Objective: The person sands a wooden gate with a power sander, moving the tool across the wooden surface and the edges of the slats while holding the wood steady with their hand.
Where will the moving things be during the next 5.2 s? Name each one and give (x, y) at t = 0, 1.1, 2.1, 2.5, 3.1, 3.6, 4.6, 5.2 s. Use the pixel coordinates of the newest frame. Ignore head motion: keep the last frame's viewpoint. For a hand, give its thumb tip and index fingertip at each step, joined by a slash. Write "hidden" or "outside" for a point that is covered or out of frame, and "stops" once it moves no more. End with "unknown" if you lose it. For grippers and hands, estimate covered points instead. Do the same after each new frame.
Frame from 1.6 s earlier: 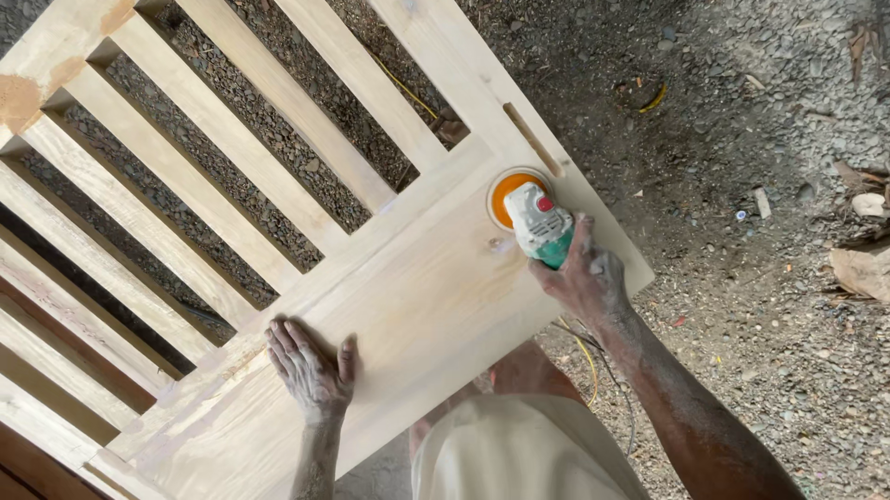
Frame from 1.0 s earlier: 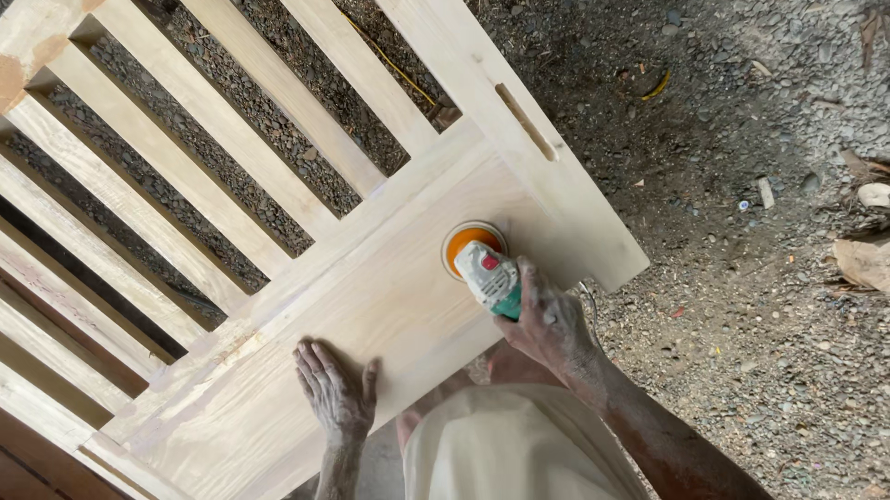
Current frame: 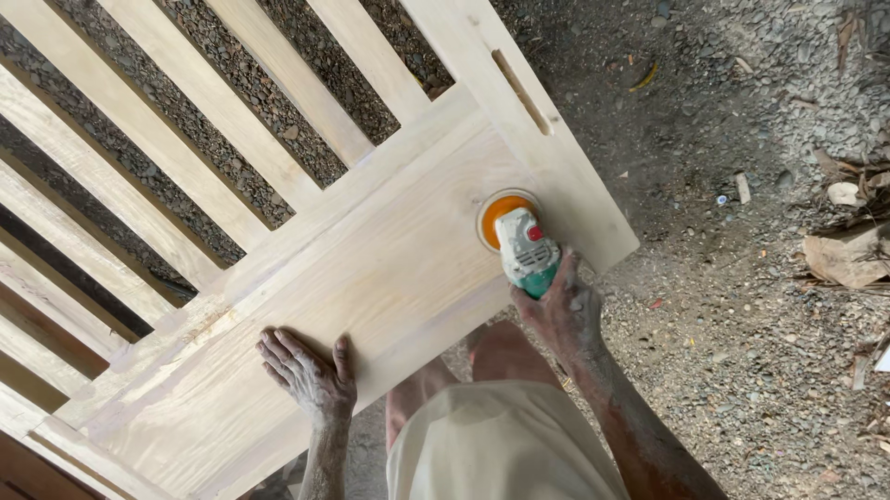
green and white power sander with orange disc: (527, 254) (362, 330) (540, 217) (421, 308) (583, 254) (456, 350) (344, 421) (484, 343)
left hand: (340, 340)/(273, 332) (329, 390)/(309, 372) (570, 243)/(550, 221) (441, 332)/(439, 317) (609, 279)/(573, 264) (472, 385)/(456, 351) (368, 447)/(374, 421) (505, 375)/(498, 352)
right hand: (515, 288)/(563, 244) (374, 357)/(392, 305) (542, 246)/(579, 207) (443, 346)/(458, 287) (574, 278)/(601, 246) (459, 373)/(486, 334) (366, 438)/(366, 396) (487, 370)/(513, 323)

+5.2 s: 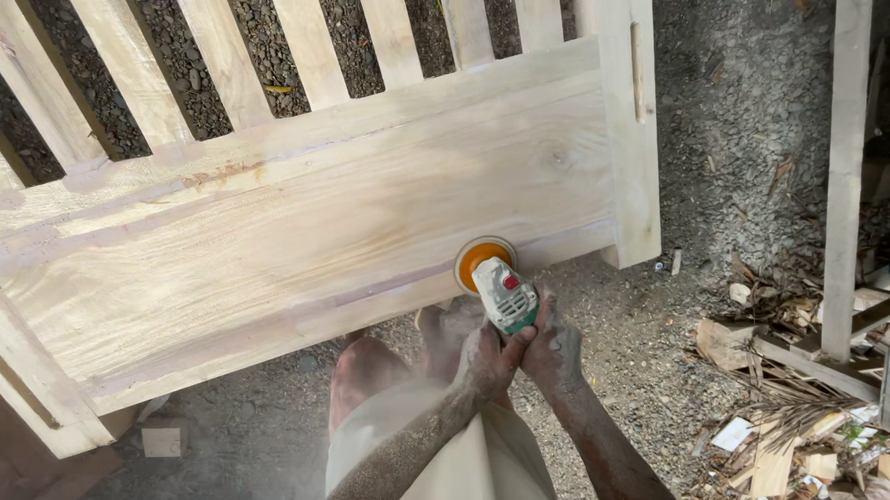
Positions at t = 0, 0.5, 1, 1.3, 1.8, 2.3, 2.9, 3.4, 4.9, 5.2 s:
green and white power sander with orange disc: (508, 297) (660, 258) (529, 289) (628, 256) (526, 293) (589, 271) (250, 369) (381, 340) (519, 284) (669, 257)
left hand: (532, 328)/(513, 311) (685, 293)/(626, 279) (559, 314)/(540, 290) (658, 281)/(609, 275) (577, 316)/(549, 294) (603, 306)/(559, 301) (261, 399)/(284, 371) (402, 361)/(416, 347) (535, 311)/(518, 302) (462, 289)/(436, 248)
right hand: (501, 324)/(540, 287) (632, 276)/(684, 256) (541, 304)/(562, 265) (611, 281)/(659, 248) (538, 310)/(565, 268) (558, 294)/(611, 268) (283, 397)/(288, 335) (402, 360)/(414, 310) (527, 307)/(558, 267) (640, 274)/(691, 261)

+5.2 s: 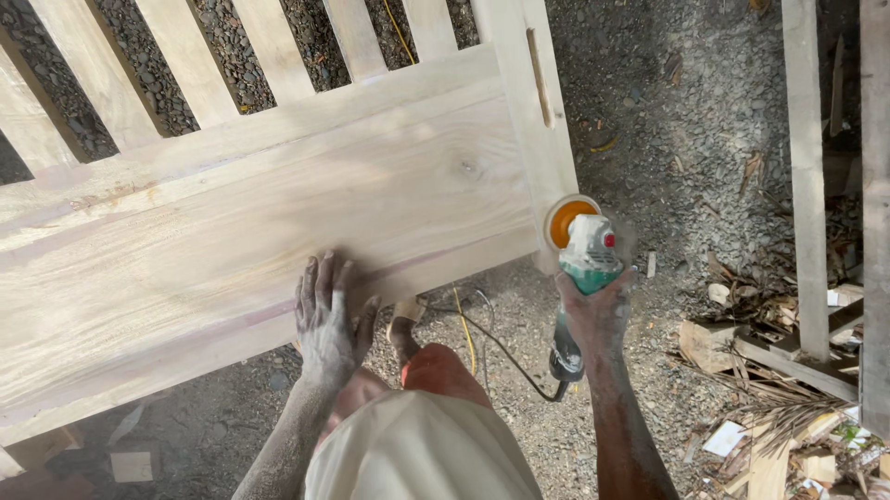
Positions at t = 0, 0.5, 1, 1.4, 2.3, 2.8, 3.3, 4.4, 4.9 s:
green and white power sander with orange disc: (590, 258) (567, 250) (548, 249) (582, 253) (564, 262) (556, 266) (553, 263) (547, 251) (387, 252)
left hand: (375, 299)/(344, 259) (396, 270)/(367, 211) (421, 256)/(394, 189) (383, 186)/(313, 122) (462, 223)/(474, 168) (520, 110)/(541, 42) (514, 55)/outside (478, 178)/(500, 128) (370, 354)/(369, 311)
right hand: (559, 278)/(614, 263) (538, 281)/(600, 272) (523, 270)/(580, 261) (557, 265)/(603, 264) (532, 268)/(582, 282) (525, 261)/(565, 283) (521, 263)/(560, 289) (510, 255)/(562, 271) (375, 286)/(425, 238)

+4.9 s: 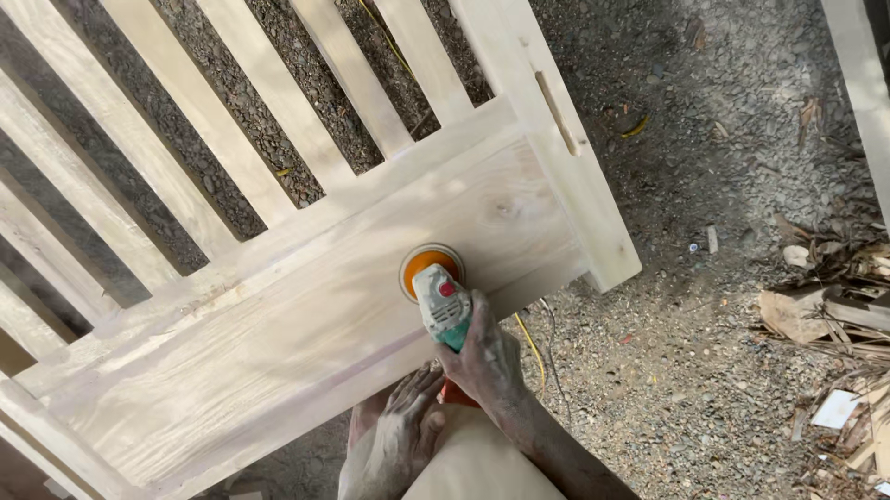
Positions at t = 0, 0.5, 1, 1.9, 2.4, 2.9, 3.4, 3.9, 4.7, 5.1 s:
green and white power sander with orange disc: (444, 307) (428, 358) (294, 430) (183, 481) (130, 496) outside outside outside outside (104, 478)
left hand: (445, 404)/(437, 363) (448, 383)/(451, 360) (303, 451)/(316, 414) (191, 493)/(218, 456) outside/(168, 474) outside/(161, 492) outside outside outside/(66, 354) outside/(138, 453)
right hand: (438, 340)/(475, 288) (434, 391)/(455, 331) (319, 456)/(308, 399) (196, 488)/(171, 457) outside/(126, 490) outside outside outside outside (96, 475)/(83, 450)

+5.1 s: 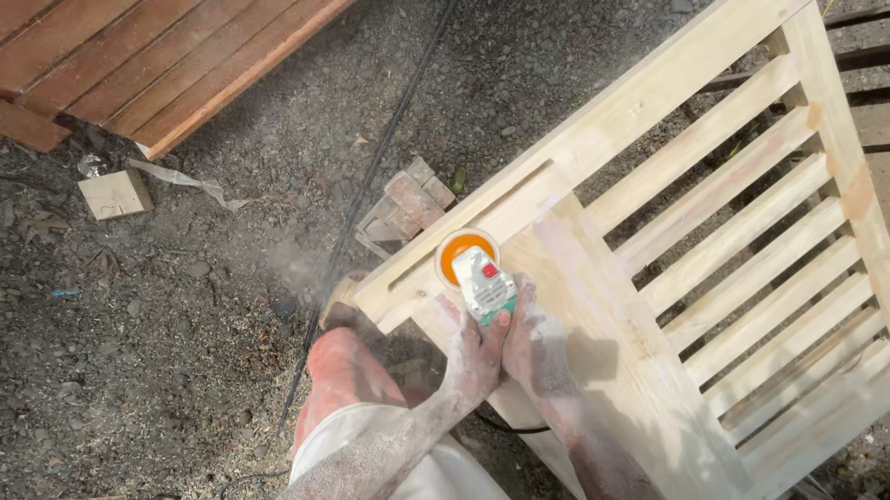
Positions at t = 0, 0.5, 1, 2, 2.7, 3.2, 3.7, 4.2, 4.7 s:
green and white power sander with orange disc: (484, 286) (594, 213) (484, 302) (595, 270) (543, 247) (573, 245) (563, 209) (569, 216) (568, 265)
left hand: (504, 315)/(491, 297) (613, 246)/(573, 236) (512, 325)/(501, 305) (612, 296)/(571, 290) (563, 270)/(545, 260) (586, 263)/(565, 257) (564, 240)/(549, 239) (571, 243)/(552, 242) (577, 289)/(556, 283)
right hand: (514, 300)/(521, 273) (606, 245)/(619, 222) (512, 328)/(519, 295) (574, 288)/(621, 278) (539, 275)/(584, 248) (563, 265)/(604, 252) (552, 248)/(585, 229) (562, 250)/(599, 233) (561, 295)/(600, 279)

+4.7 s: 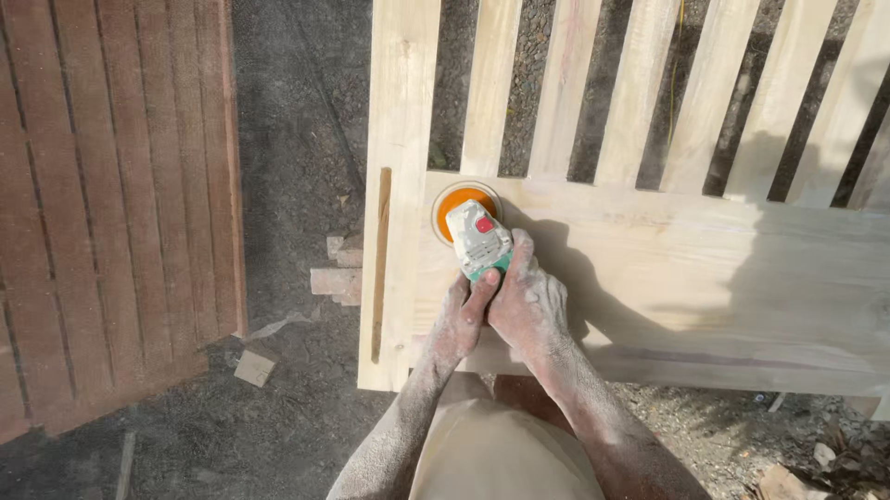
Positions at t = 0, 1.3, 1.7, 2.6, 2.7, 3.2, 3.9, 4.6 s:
green and white power sander with orange disc: (478, 242) (434, 225) (592, 240) (564, 235) (585, 238) (691, 254) (517, 218) (434, 239)
left hand: (491, 268)/(493, 255) (444, 251)/(460, 246) (607, 265)/(596, 250) (586, 267)/(577, 250) (604, 266)/(594, 257) (714, 281)/(691, 270) (525, 249)/(532, 246) (454, 259)/(465, 242)
right hand: (492, 274)/(520, 226) (455, 261)/(478, 214) (600, 269)/(634, 234) (577, 273)/(605, 228) (596, 279)/(625, 231) (693, 285)/(726, 255) (532, 256)/(561, 216) (462, 270)/(485, 223)

